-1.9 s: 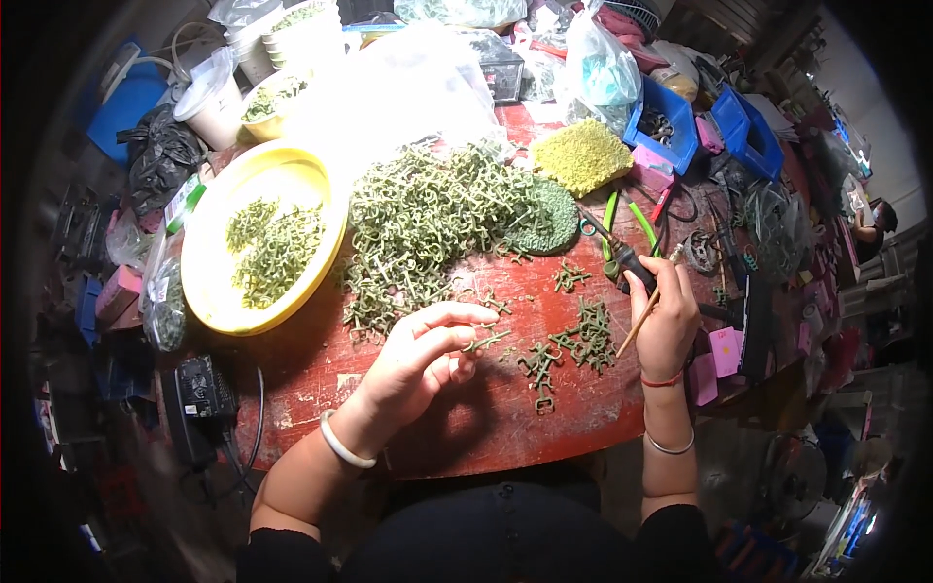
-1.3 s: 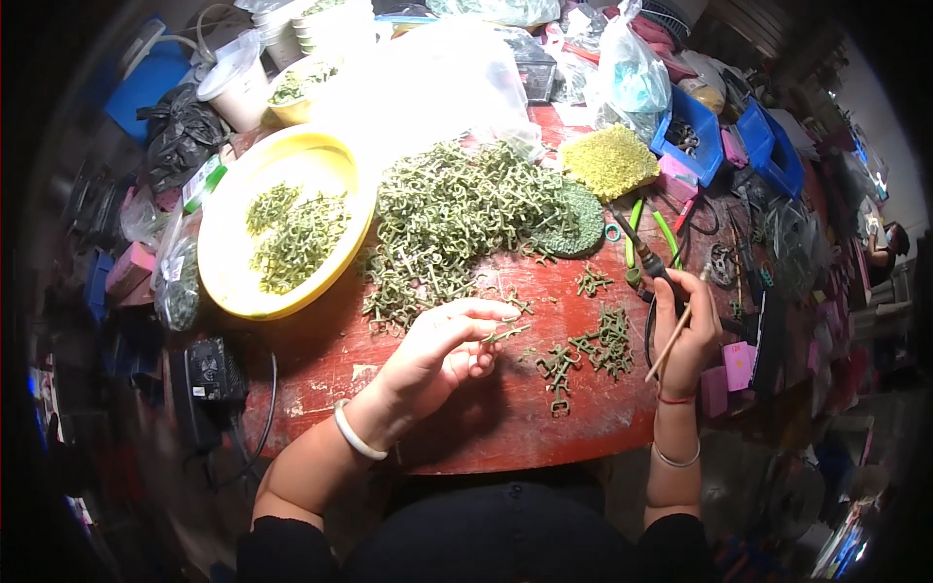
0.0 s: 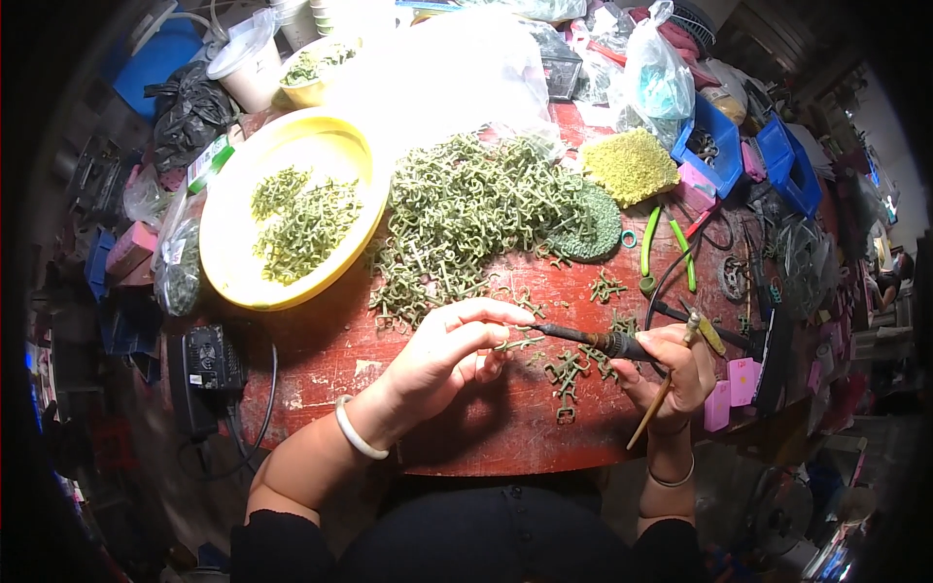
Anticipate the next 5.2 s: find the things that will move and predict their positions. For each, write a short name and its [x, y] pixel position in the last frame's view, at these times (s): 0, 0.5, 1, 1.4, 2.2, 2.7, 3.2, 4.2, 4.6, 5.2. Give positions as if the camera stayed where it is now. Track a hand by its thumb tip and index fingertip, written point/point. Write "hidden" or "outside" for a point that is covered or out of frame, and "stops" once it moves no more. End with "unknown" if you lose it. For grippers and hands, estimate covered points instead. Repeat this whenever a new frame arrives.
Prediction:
black soldering iron: [612, 344] [611, 344] [616, 344] [677, 305] [764, 312] [737, 312] stops
wooden-handled craft knife: [663, 388] [662, 388] [666, 388] [700, 368] [718, 349] [593, 362] [603, 361] [609, 356] stops
small green wax buckle piece: [519, 343] [518, 343] [517, 342] [513, 346] [522, 343] [518, 339] [532, 332] stops
right hand: [609, 360]/[647, 340] [608, 362]/[648, 341] [609, 362]/[649, 340] [677, 315]/[704, 310] [718, 310]/[727, 296] [548, 329]/[552, 325] [561, 323]/[561, 330] [569, 320]/[570, 325] stops

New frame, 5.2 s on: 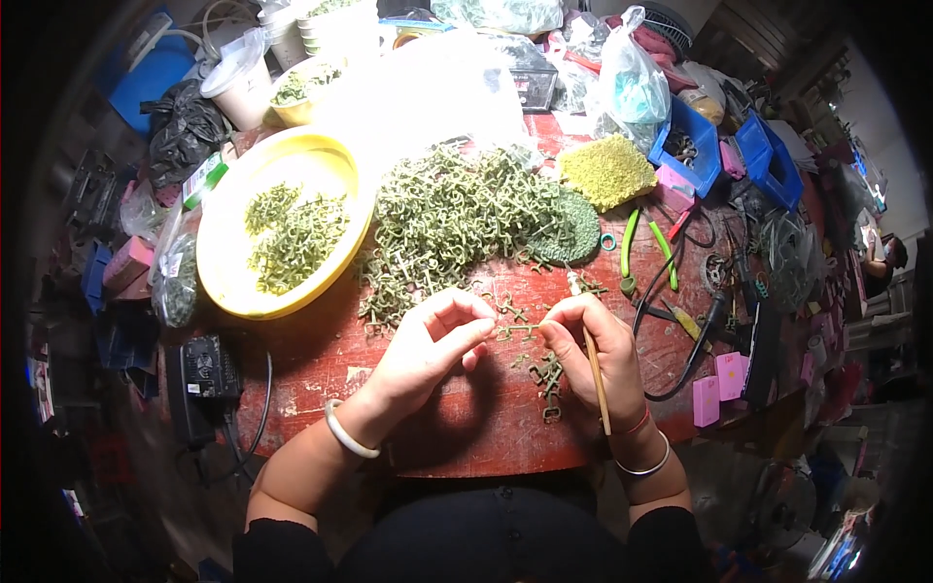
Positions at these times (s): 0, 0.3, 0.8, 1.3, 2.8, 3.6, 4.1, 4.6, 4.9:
wooden-handled craft knife: [592, 353] [591, 350] [585, 362] [580, 360] [596, 380] [596, 381] [599, 384] [603, 384] [606, 386]
small green wax buckle piece: [518, 328] [518, 327] [513, 345] [511, 353] [495, 322] [496, 324] [495, 333] stops
left hand: [490, 324]/[492, 322] [498, 351]/[506, 319] [496, 333]/[519, 322] [501, 349]/[515, 340] [499, 348]/[508, 312] [498, 352]/[506, 319] [499, 352]/[509, 321] [491, 344]/[507, 321] [489, 344]/[505, 324]
right hand: [546, 324]/[553, 325] [546, 324]/[552, 325] [537, 338]/[543, 333] [531, 347]/[531, 343] [540, 351]/[540, 329] stops

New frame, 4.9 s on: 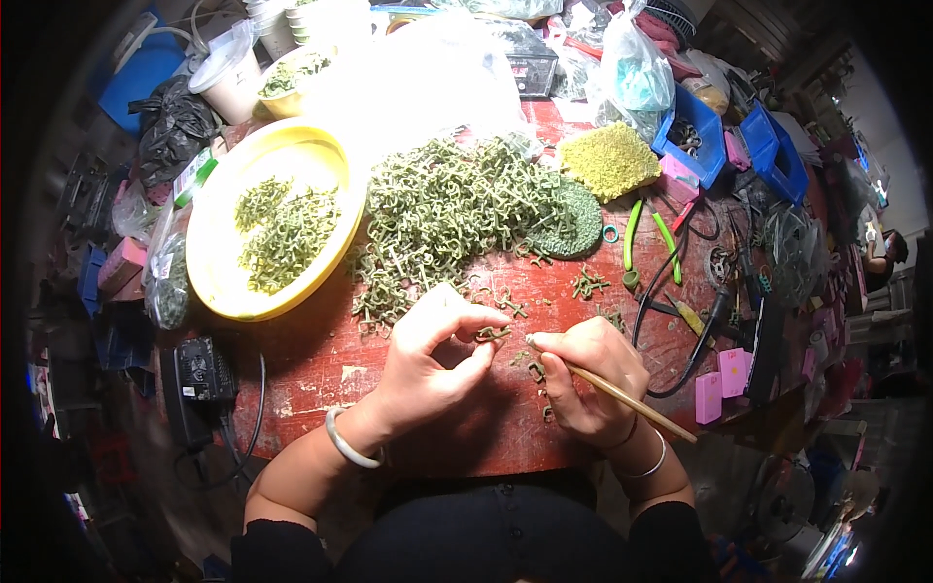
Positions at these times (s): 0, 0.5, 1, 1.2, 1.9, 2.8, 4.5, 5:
black soldering iron: [723, 302] [723, 302] [723, 302] [723, 302] [723, 302] [738, 300] hidden [586, 348]
wooden-handled craft knife: [608, 388] [625, 352] [617, 337] [613, 342] [606, 345] hidden hidden [630, 389]
small green wax buckle piece: [491, 334] [492, 313] [493, 327] [493, 335] [493, 344] [492, 321] stops
left hand: [487, 342]/[504, 321] [489, 334]/[509, 315] [477, 316]/[512, 316] [479, 318]/[511, 324] [484, 327]/[512, 329] [483, 318]/[510, 311] [480, 313]/[504, 305] unknown
right hand: [544, 353]/[543, 336] [564, 339]/[562, 322] [573, 335]/[559, 325] [565, 340]/[552, 332] [557, 347]/[544, 337] [723, 306]/[733, 311] unknown

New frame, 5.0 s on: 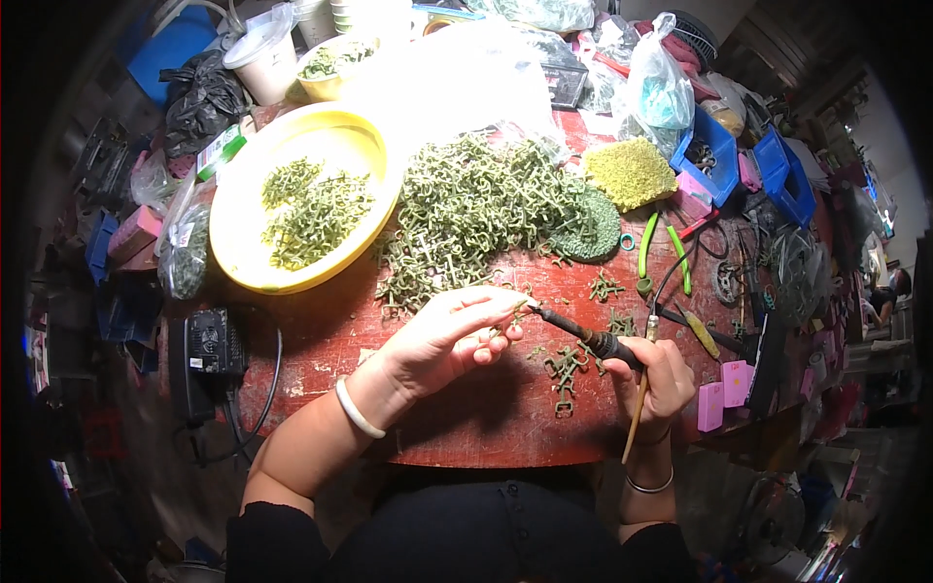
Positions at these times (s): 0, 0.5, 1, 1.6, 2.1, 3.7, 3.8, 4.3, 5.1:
black soldering iron: [604, 344] [603, 344] [601, 344] [601, 344] [677, 309] [734, 312] stops
wooden-handled craft knife: [641, 388] [641, 388] [640, 387] [640, 388] [686, 375] [596, 345] [598, 344] [608, 342] [605, 343]
small green wax buckle piece: [512, 318] [512, 318] hidden hidden [502, 317] [529, 325] [531, 323] [537, 318] [535, 317]
right hand: [600, 357]/[626, 342] [597, 359]/[625, 342] [597, 360]/[624, 342] [597, 359]/[624, 342] [672, 325]/[690, 319] [551, 330]/[554, 320] [553, 328]/[557, 318] [563, 318]/[567, 313] [563, 319]/[566, 311]

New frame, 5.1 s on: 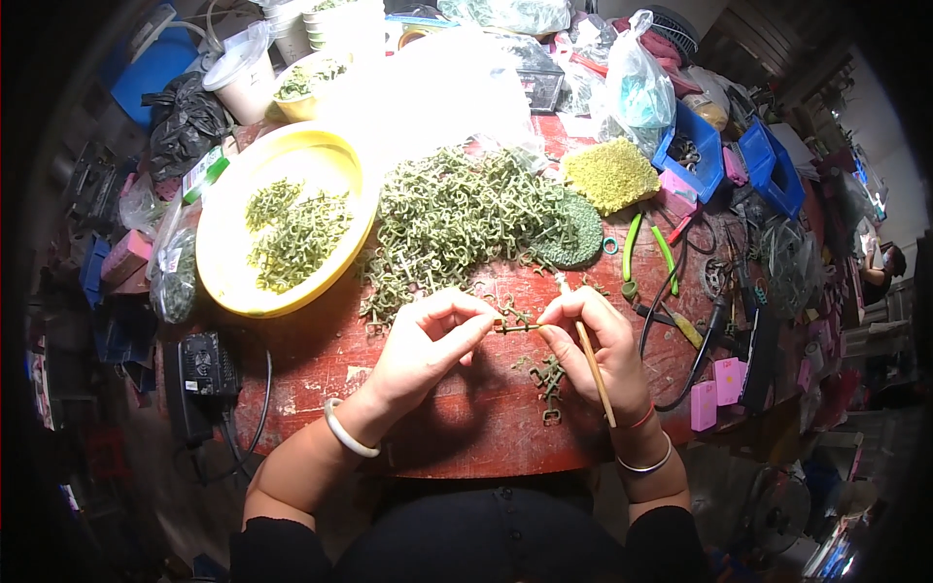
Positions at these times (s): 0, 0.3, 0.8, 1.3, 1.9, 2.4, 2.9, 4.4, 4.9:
wooden-handled craft knife: [589, 351] [586, 352] [584, 352] [589, 350] [591, 347] [592, 346] [587, 351] [598, 338] [574, 337]
small green wax buckle piece: [518, 328] [515, 327] [516, 326] [515, 325] [519, 323] [520, 325] [516, 328] [368, 238] hidden
left hand: [487, 322]/[494, 318] [484, 324]/[492, 319] [489, 327]/[495, 318] [485, 325]/[493, 316] [484, 331]/[493, 320] [498, 337]/[498, 322] [493, 330]/[500, 308] [373, 256]/[357, 220] [332, 230]/[312, 204]
right hand: [545, 328]/[548, 321] [545, 329]/[548, 320] [546, 330]/[548, 319] [545, 328]/[551, 319] [545, 328]/[552, 318] [545, 328]/[550, 319] [540, 332]/[544, 324] [554, 309]/[552, 304] [552, 308]/[558, 304]

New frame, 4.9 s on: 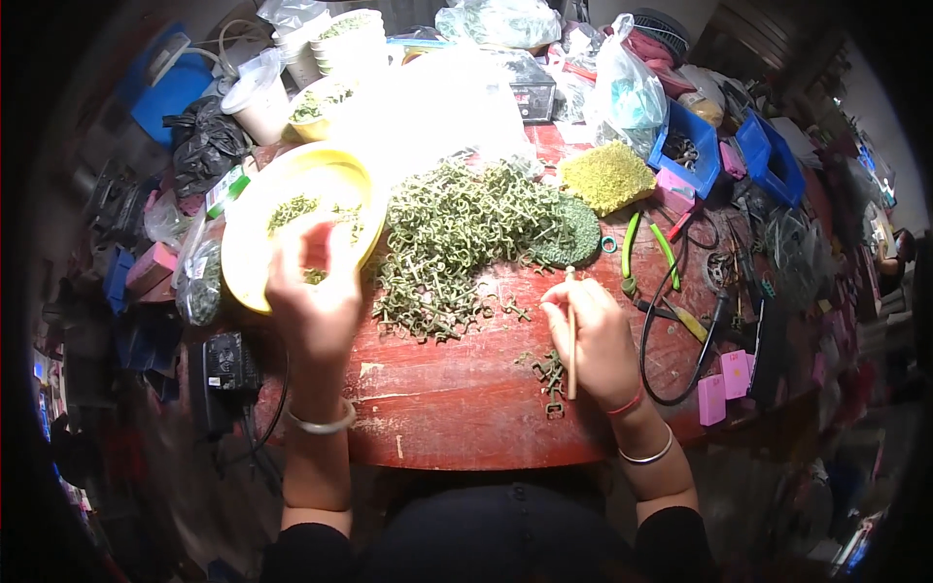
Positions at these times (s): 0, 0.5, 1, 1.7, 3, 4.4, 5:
wooden-handled craft knife: [571, 332] [550, 356] [555, 355] [568, 349] [577, 354] [573, 344] [580, 336]
small green wax buckle piece: hidden [479, 310] [481, 307] [494, 320] [506, 318] [513, 324] [518, 322]
left hand: [341, 238]/[323, 216] [469, 304]/[468, 289] [475, 334]/[488, 309] [503, 337]/[500, 308] [506, 337]/[511, 308] [511, 343]/[516, 320] [505, 345]/[515, 332]
right hand: [550, 305]/[555, 301] [533, 340]/[540, 330] [530, 340]/[538, 329] [531, 323]/[537, 313] [538, 320]/[543, 313] [531, 323]/[539, 317] [540, 316]/[547, 313]

